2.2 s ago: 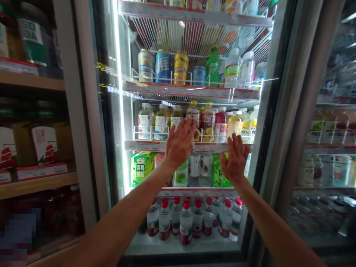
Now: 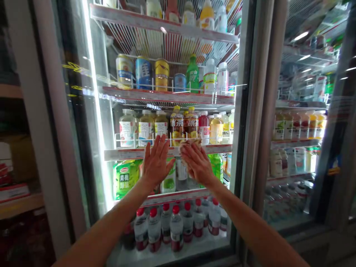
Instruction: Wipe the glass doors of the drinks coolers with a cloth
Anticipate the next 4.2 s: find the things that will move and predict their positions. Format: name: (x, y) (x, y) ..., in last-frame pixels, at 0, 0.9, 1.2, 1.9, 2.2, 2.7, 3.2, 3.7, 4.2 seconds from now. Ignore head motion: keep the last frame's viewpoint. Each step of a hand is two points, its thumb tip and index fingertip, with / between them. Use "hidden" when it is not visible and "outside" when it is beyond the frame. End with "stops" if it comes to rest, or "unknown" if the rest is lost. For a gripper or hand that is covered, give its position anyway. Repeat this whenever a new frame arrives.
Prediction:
small beige wiping cloth: (190, 148) (179, 134) (207, 119) (176, 117) (141, 147) (171, 112) (164, 113) (149, 131) (145, 147)
left hand: (172, 158)/(168, 140) (139, 157)/(126, 139) (121, 157)/(108, 139) outside (103, 160)/(95, 140) (104, 161)/(94, 142) (104, 162)/(95, 143) stops
right hand: (195, 159)/(189, 147) (180, 149)/(178, 135) (193, 131)/(198, 116) (164, 132)/(162, 114) (151, 147)/(138, 134) (162, 133)/(157, 115) (163, 123)/(163, 103) (152, 146)/(138, 131) (154, 157)/(135, 147)

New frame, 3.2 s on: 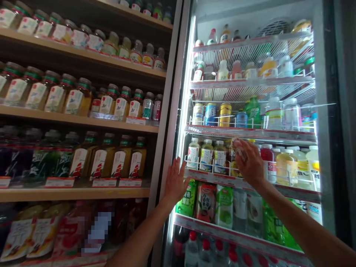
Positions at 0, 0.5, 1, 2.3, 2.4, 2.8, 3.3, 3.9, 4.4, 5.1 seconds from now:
small beige wiping cloth: (240, 148) (225, 160) (220, 172) (184, 149) (179, 171) (182, 168) (178, 176) (177, 185) (204, 189) (243, 176)
left hand: (187, 177)/(185, 162) (187, 177)/(185, 162) (186, 178)/(185, 164) (161, 190)/(163, 178) (162, 190)/(165, 178) (165, 190)/(170, 177) (166, 191)/(170, 178) (169, 192)/(172, 179) (182, 194)/(185, 181) (187, 201)/(190, 187)
right hand: (239, 156)/(241, 141) (225, 173)/(218, 160) (225, 183)/(216, 171) (187, 164)/(178, 153) (185, 175)/(174, 166) (188, 179)/(178, 167) (183, 185)/(173, 174) (180, 198)/(171, 188) (210, 204)/(200, 194) (237, 200)/(231, 186)

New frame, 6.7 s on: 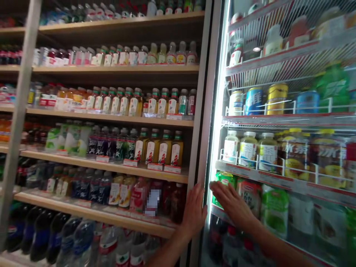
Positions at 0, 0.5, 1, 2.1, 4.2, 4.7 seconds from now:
small beige wiping cloth: (217, 188) (244, 210) (263, 219) (275, 208) (267, 217) (298, 206)
left hand: (202, 205)/(205, 189) (219, 198)/(220, 183) (224, 200)/(227, 186) (232, 213)/(237, 197) (221, 219)/(217, 200) (222, 215)/(224, 197)
right hand: (223, 200)/(212, 191) (253, 217)/(240, 206) (276, 230)/(257, 217) (284, 223)/(267, 208) (287, 242)/(269, 221) (294, 217)/(287, 199)

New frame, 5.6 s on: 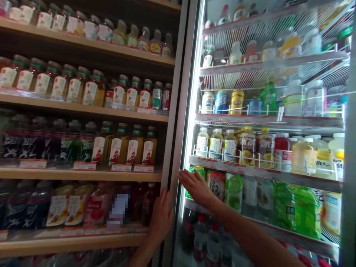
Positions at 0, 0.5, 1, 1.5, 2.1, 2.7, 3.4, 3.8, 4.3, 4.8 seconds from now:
small beige wiping cloth: (185, 177) (195, 171) (207, 172) (252, 193) (324, 201) (259, 181) (263, 132) (257, 121) (253, 115) (236, 96)
left hand: (168, 208)/(170, 191) (159, 190)/(150, 173) unknown
right hand: (187, 188)/(179, 181) (197, 186)/(189, 178) (214, 183)/(205, 174) (266, 203)/(258, 189) (303, 208)/(320, 195) (264, 187)/(259, 172) (269, 141)/(269, 125) (263, 130)/(261, 114) (254, 123)/(248, 110) (229, 106)/(231, 89)

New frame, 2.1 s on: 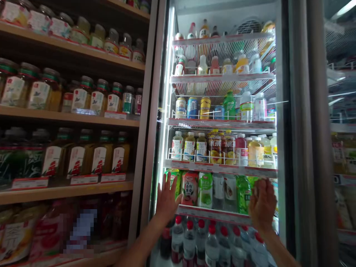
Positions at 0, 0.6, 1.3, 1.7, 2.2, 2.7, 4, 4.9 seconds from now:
small beige wiping cloth: (261, 187) (219, 177) (221, 135) (216, 125) (212, 121) (198, 104) (178, 121) (167, 137)
left hand: (178, 193)/(177, 177) (177, 193)/(176, 177) (166, 162)/(163, 150) (169, 153)/(164, 142) (167, 155)/(164, 143) (166, 156)/(163, 144) (159, 154)/(158, 143) (167, 141)/(170, 133)
right hand: (250, 194)/(258, 182) (223, 182)/(218, 170) (226, 143)/(224, 129) (221, 133)/(218, 120) (214, 128)/(208, 117) (194, 113)/(193, 98) (179, 136)/(170, 125) (210, 147)/(209, 136)

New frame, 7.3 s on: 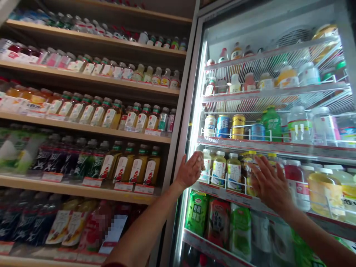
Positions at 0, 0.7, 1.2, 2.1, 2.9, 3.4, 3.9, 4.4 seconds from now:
small beige wiping cloth: (199, 159) (216, 164) (209, 160) (196, 172) (201, 188) (186, 145) (214, 154) (205, 147)
left hand: (200, 171)/(204, 163) (210, 169)/(214, 161) (209, 170)/(212, 162) (197, 184)/(200, 176) (197, 194)/(202, 190) (193, 156)/(194, 148) (210, 160)/(214, 152) (207, 158)/(211, 152)

